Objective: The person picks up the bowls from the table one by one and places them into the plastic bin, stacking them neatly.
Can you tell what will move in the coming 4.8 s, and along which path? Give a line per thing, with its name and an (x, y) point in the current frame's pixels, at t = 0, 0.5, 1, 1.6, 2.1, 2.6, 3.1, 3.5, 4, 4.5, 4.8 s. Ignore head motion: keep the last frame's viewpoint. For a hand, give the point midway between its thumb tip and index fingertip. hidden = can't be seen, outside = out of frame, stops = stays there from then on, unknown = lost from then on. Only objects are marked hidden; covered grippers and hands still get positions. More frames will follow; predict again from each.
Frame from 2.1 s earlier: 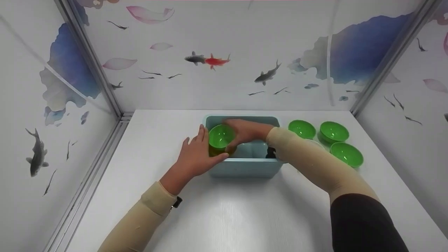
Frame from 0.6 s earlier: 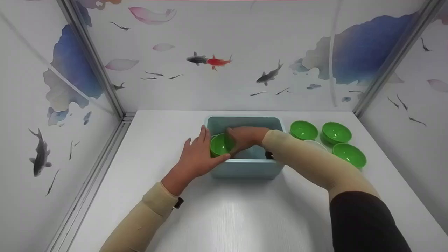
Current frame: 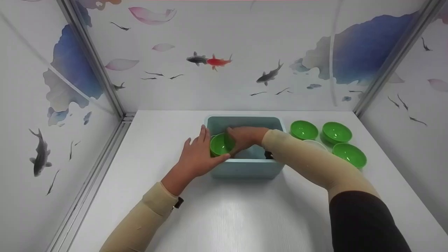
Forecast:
right hand: (229, 146) (231, 147) (235, 138) (258, 130) (293, 136) (321, 145) (333, 150) (341, 151) (354, 152) (360, 155) (359, 156)

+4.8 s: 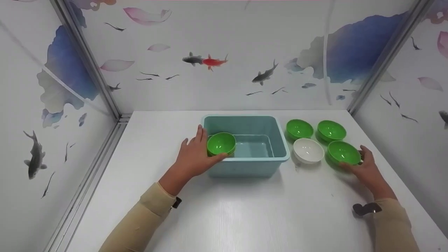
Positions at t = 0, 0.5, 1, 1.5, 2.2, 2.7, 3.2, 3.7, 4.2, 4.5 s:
green bowl: (344, 154) (343, 154) (343, 153) (343, 153) (343, 147) (335, 141) (325, 135) (320, 132) (311, 129) (305, 126)
right hand: (353, 153) (350, 154) (348, 154) (348, 154) (350, 149) (343, 143) (333, 138) (328, 135) (320, 131) (313, 128)

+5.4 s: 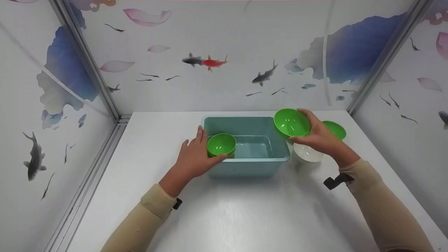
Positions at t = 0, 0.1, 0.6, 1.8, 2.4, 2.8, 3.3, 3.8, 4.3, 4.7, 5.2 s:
green bowl: (292, 123) (288, 123) (280, 123) (252, 121) (241, 119) (235, 119) (228, 117) (225, 120) (224, 126) (223, 130) (221, 134)
right hand: (295, 126) (291, 126) (283, 125) (258, 123) (246, 121) (240, 121) (233, 119) (230, 122) (229, 127) (228, 132) (226, 136)

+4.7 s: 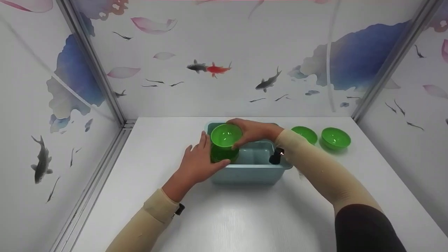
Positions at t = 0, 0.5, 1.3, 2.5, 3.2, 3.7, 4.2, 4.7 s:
green bowl: (226, 136) (225, 140) (224, 144) stops
right hand: (232, 137) (230, 142) (229, 146) (230, 150) (235, 146) (247, 126) (280, 129) (307, 142)

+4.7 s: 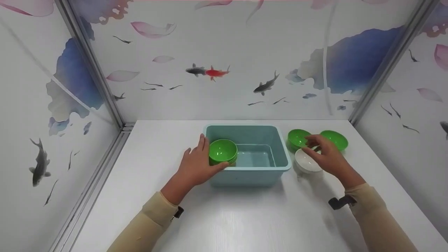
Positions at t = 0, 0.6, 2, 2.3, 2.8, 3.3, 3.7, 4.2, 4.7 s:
right hand: (305, 144) (317, 149) (312, 160) (313, 160) (312, 160) (312, 161) (310, 162) (311, 160) (313, 155)

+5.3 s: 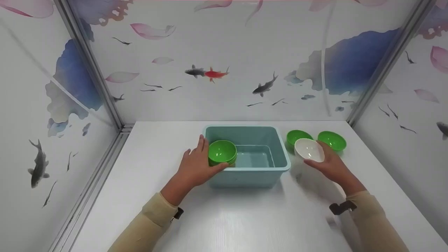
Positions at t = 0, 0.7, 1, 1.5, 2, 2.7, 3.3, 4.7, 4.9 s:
white bowl: (309, 150) (307, 146) (306, 143) (300, 139) (291, 137) (273, 137) (261, 134) (235, 130) (232, 131)
right hand: (312, 151) (309, 146) (308, 144) (302, 139) (293, 137) (277, 138) (265, 136) (239, 131) (236, 132)

